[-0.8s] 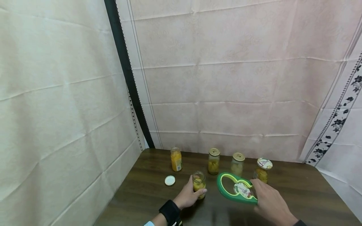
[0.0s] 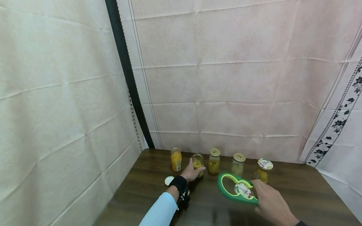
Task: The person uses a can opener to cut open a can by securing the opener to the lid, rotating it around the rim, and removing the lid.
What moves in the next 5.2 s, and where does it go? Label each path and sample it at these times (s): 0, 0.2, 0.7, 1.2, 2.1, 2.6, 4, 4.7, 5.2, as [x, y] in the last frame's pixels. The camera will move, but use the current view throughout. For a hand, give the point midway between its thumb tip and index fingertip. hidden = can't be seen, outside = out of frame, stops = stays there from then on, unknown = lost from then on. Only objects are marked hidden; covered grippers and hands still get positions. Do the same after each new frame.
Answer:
green jar opener: [240, 190] [239, 189] [240, 188] [241, 189] [241, 189] [233, 195] [237, 190] [248, 186] [249, 187]
white patterned jar lid: [243, 191] [242, 191] [244, 189] [244, 190] [244, 190] [236, 196] [229, 199] [199, 192] [194, 190]
left hand: [196, 162] [198, 160] [199, 160] [194, 161] [198, 195] [223, 198] [230, 198] [201, 193] [195, 192]
right hand: [252, 193] [251, 194] [252, 192] [253, 193] [253, 193] [245, 199] [251, 194] [261, 198] [258, 195]

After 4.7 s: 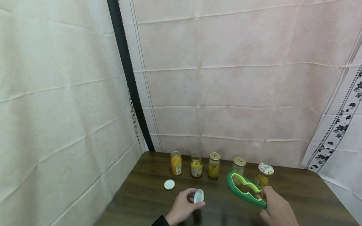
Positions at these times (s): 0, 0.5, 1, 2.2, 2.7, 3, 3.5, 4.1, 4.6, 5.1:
green jar opener: [248, 191] [249, 192] [249, 192] [251, 195] [254, 193] [256, 192] [257, 192] [256, 190] [239, 187] [225, 188]
white patterned jar lid: [199, 196] [194, 194] [194, 190] [194, 185] stops
glass jar of olives: [214, 167] [214, 167] [214, 167] [214, 167] [214, 167] [214, 167] [215, 164] [215, 167] [215, 190] [221, 201]
gold jar lid: [215, 156] [215, 156] [215, 156] [215, 156] [215, 156] [215, 156] [215, 156] [215, 158] [218, 180] [227, 190]
left hand: [200, 197] [194, 196] [195, 192] [194, 186] [198, 184] [209, 181] [214, 163] [216, 165] [220, 189] [226, 200]
right hand: [262, 204] [258, 201] [258, 201] [259, 204] [264, 204] [267, 205] [270, 207] [268, 204] [254, 197] [245, 197]

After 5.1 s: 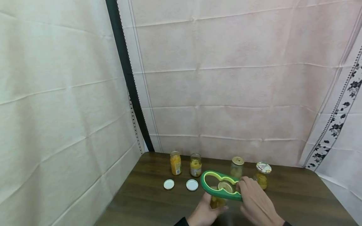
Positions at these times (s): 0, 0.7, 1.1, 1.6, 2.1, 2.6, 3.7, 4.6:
green jar opener: [223, 186] [226, 189] [226, 190] [226, 193] [226, 193] [223, 192] [222, 191] [225, 206]
glass jar of olives: [219, 199] [223, 202] [222, 203] [221, 206] [220, 209] [220, 207] [217, 204] [219, 221]
gold jar lid: [225, 188] [230, 190] [230, 191] [229, 195] [228, 196] [228, 194] [225, 193] [229, 207]
left hand: [225, 198] [229, 198] [229, 200] [227, 205] [228, 204] [227, 201] [223, 202] [226, 213]
right hand: [243, 194] [245, 195] [244, 198] [241, 204] [241, 203] [237, 200] [235, 198] [234, 209]

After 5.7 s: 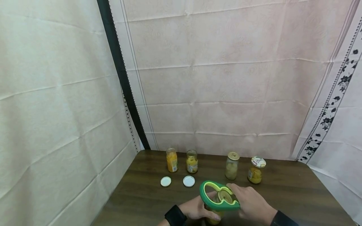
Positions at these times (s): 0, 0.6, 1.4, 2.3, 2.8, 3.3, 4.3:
green jar opener: [222, 196] [237, 194] [240, 197] [243, 198] [240, 197] [241, 195] [237, 192]
glass jar of olives: [216, 213] [208, 204] [211, 193] [212, 178] [212, 169] [211, 164] [211, 162]
gold jar lid: [225, 197] [240, 196] [243, 199] [246, 200] [244, 199] [244, 196] [241, 194]
left hand: [222, 204] [212, 200] [215, 189] [213, 175] [211, 166] [211, 162] [209, 163]
right hand: [226, 197] [245, 200] [249, 204] [251, 204] [249, 203] [249, 200] [245, 199]

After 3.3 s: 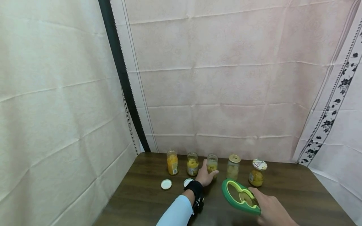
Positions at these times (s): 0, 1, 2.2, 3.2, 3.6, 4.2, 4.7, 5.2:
green jar opener: [243, 198] [239, 196] [240, 196] [229, 206] [229, 205] [241, 195] [245, 192] [246, 193]
gold jar lid: [246, 199] [242, 197] [243, 197] [233, 206] [234, 206] [222, 207] [209, 205] [210, 207]
left hand: [212, 165] [210, 166] [211, 206] [233, 204] [233, 203] [221, 203] [210, 204] [212, 208]
right hand: [251, 204] [247, 202] [248, 201] [229, 208] [230, 208] [248, 200] [253, 199] [258, 205]

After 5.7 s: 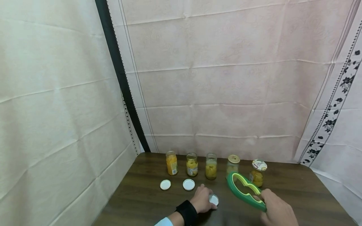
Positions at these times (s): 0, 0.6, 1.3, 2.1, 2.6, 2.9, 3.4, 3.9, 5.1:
green jar opener: [248, 191] [250, 189] [250, 189] [260, 185] [261, 186] [261, 186] [262, 186] [265, 186] [257, 184]
gold jar lid: [213, 200] [211, 187] stops
gold-lidded jar of pale food: [232, 168] [232, 168] [232, 168] [232, 168] [232, 168] [232, 168] [232, 168] [233, 167] [231, 178]
left hand: [215, 201] [212, 188] [211, 187] [203, 184] [202, 195] [207, 199] [224, 183] [232, 165] [233, 175]
right hand: [256, 203] [262, 204] [263, 205] [270, 198] [270, 199] [270, 200] [271, 200] [272, 199] [266, 198]

